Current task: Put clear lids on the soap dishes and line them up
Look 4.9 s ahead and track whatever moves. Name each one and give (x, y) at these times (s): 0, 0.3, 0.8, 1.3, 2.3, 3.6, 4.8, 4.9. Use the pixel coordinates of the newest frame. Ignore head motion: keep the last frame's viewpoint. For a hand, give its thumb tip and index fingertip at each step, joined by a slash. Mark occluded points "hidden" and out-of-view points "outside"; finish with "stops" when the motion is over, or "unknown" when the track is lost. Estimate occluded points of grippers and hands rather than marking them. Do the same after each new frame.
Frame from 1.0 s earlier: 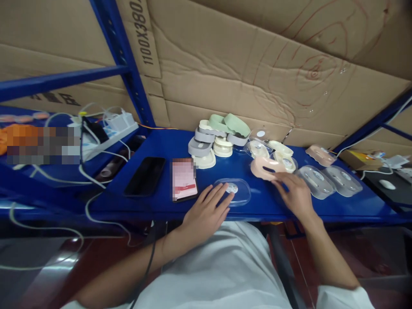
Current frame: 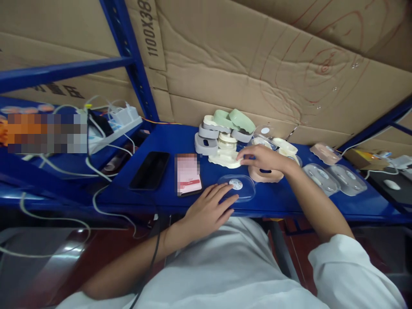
pink soap dish: (266, 174) (270, 168) (275, 171) (239, 164) (250, 171) (243, 180) (257, 165) (257, 165)
clear lid with sticker: (236, 187) (240, 197) (248, 200) (253, 211) (248, 193) (245, 178) (263, 161) (263, 161)
cream drip tray: (225, 160) (247, 164) (236, 172) (236, 172) hidden hidden hidden hidden
grey soap dish: (206, 144) (206, 144) (206, 144) (206, 144) (206, 144) (206, 144) (214, 155) (223, 165)
left hand: (232, 210)/(238, 197) (234, 212)/(236, 204) (232, 214)/(236, 204) (231, 223)/(235, 212) (229, 205)/(234, 197) (228, 195)/(245, 185) (223, 201)/(235, 194) (223, 199)/(236, 191)
right hand: (240, 163)/(237, 162) (253, 183)/(253, 169) (259, 189)/(259, 169) (228, 177)/(227, 166) (255, 184)/(252, 176) (253, 191)/(254, 174) (222, 163)/(217, 163) (241, 169)/(232, 170)

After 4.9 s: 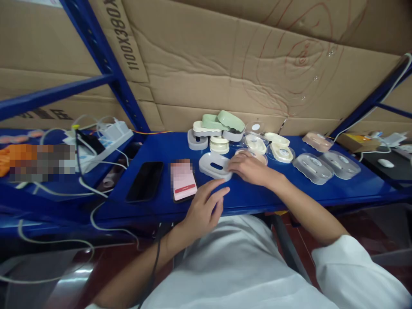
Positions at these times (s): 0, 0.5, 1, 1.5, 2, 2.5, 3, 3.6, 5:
grey soap dish: (215, 167) (233, 184) (232, 183) (231, 183) (230, 176) (233, 183) (231, 183) (232, 184) (234, 186)
cream drip tray: (281, 153) (280, 153) (278, 150) (276, 146) (243, 194) (238, 195) (232, 197) hidden hidden
clear lid with sticker: hidden hidden hidden (253, 143) (253, 143) (253, 143) (253, 143) (253, 143) (235, 182)
left hand: (218, 200)/(229, 190) (226, 200)/(232, 192) (226, 200)/(231, 192) (226, 198)/(231, 191) (220, 195)/(225, 184) (228, 201)/(232, 191) (222, 196)/(229, 190) (225, 199)/(230, 194) (224, 197)/(223, 175)
right hand: (235, 168)/(226, 170) (274, 147)/(274, 138) unknown

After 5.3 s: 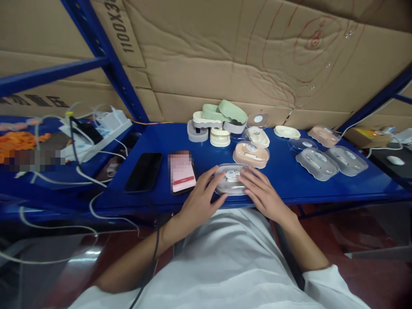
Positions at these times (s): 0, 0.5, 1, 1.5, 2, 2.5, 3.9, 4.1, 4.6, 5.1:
grey soap dish: (232, 181) (230, 180) (231, 183) (310, 138) (312, 133) (303, 133) (304, 137) stops
clear lid with sticker: (232, 178) (230, 177) (231, 179) (311, 135) (312, 130) (303, 130) (304, 134) stops
clear lid with sticker: (301, 145) (301, 145) (301, 145) (301, 145) (301, 145) (301, 145) (301, 145) (301, 145) (301, 145) (287, 145)
cream drip tray: (287, 132) (287, 132) (287, 132) (287, 132) (287, 132) (287, 132) (273, 130) (275, 133) stops
left hand: (224, 192)/(226, 173) (224, 192)/(226, 175) (226, 194)/(227, 177) (224, 194)/(227, 177) (224, 194)/(228, 185) (225, 195)/(228, 187) (226, 196)/(228, 191) stops
right hand: (246, 192)/(237, 175) (242, 195)/(236, 178) (241, 198)/(238, 176) (306, 151)/(323, 132) (311, 136)/(316, 127) (302, 136)/(308, 125) (271, 135)/(270, 133) (290, 128)/(288, 125) (312, 161)/(312, 150) (287, 157)/(282, 149)

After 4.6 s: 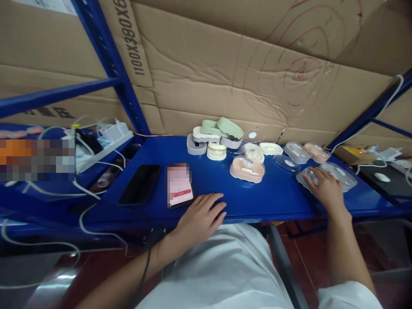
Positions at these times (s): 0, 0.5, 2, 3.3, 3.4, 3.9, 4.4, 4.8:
cream drip tray: (254, 153) (254, 153) (255, 147) (226, 202) (223, 207) hidden hidden hidden
green soap dish: (230, 129) (230, 129) (230, 129) (235, 160) (232, 182) (228, 200) (233, 200) (229, 199)
clear lid with sticker: (286, 163) (279, 163) (271, 167) (271, 167) (271, 167) (271, 167) (274, 167) (236, 195)
left hand: (222, 212)/(226, 206) (223, 213)/(226, 207) (224, 214)/(227, 207) (224, 216)/(221, 196) (224, 218)/(220, 187) (226, 217)/(226, 200) (225, 215)/(226, 201) (225, 216)/(217, 180)
right hand: (305, 176)/(305, 166) (281, 173)/(277, 165) (261, 150)/(258, 150) (242, 175)/(235, 165) (243, 197)/(232, 186) (237, 220)/(224, 209) (270, 170)/(274, 157) (245, 211)/(246, 190)

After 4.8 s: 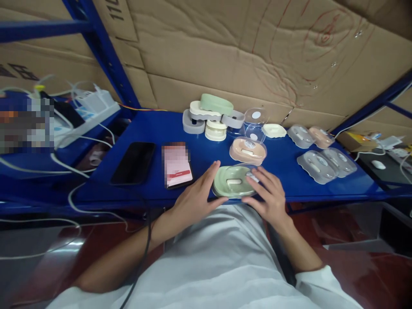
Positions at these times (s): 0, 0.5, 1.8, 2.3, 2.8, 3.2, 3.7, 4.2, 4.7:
green soap dish: (234, 182) (233, 183) (236, 182) (233, 185) (238, 184) (250, 183) (277, 161) (280, 152) (280, 152)
clear lid with sticker: (245, 179) (236, 181) (238, 180) (236, 183) (241, 182) (253, 181) (280, 159) (282, 149) (282, 149)
cream drip tray: (274, 130) (274, 130) (274, 130) (274, 130) (274, 130) (274, 130) (274, 130) (271, 130) (255, 154)
left hand: (226, 198)/(220, 162) (226, 198)/(222, 164) (227, 197)/(228, 172) (226, 198)/(227, 175) (215, 189)/(209, 161) (208, 179)/(201, 156) (230, 203)/(232, 185) (227, 200)/(227, 188) (228, 202)/(228, 180)
right hand: (247, 194)/(250, 173) (235, 196)/(234, 179) (244, 196)/(242, 175) (244, 197)/(241, 181) (245, 199)/(244, 179) (258, 199)/(259, 180) (276, 171)/(282, 155) (269, 134)/(271, 131) (256, 170)/(255, 168)

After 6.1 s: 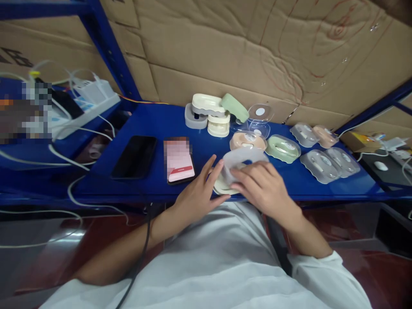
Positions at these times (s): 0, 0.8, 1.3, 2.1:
grey soap dish: (243, 163) (232, 177) (235, 177) (235, 180)
clear lid with sticker: (258, 130) (258, 130) (261, 128) (241, 171)
left hand: (229, 195)/(222, 161) (228, 194)/(227, 173) (227, 194)/(227, 177) (225, 194)/(231, 168)
right hand: (232, 185)/(226, 173) (250, 185)/(239, 174) (259, 138)/(259, 137) (266, 169)/(263, 159)

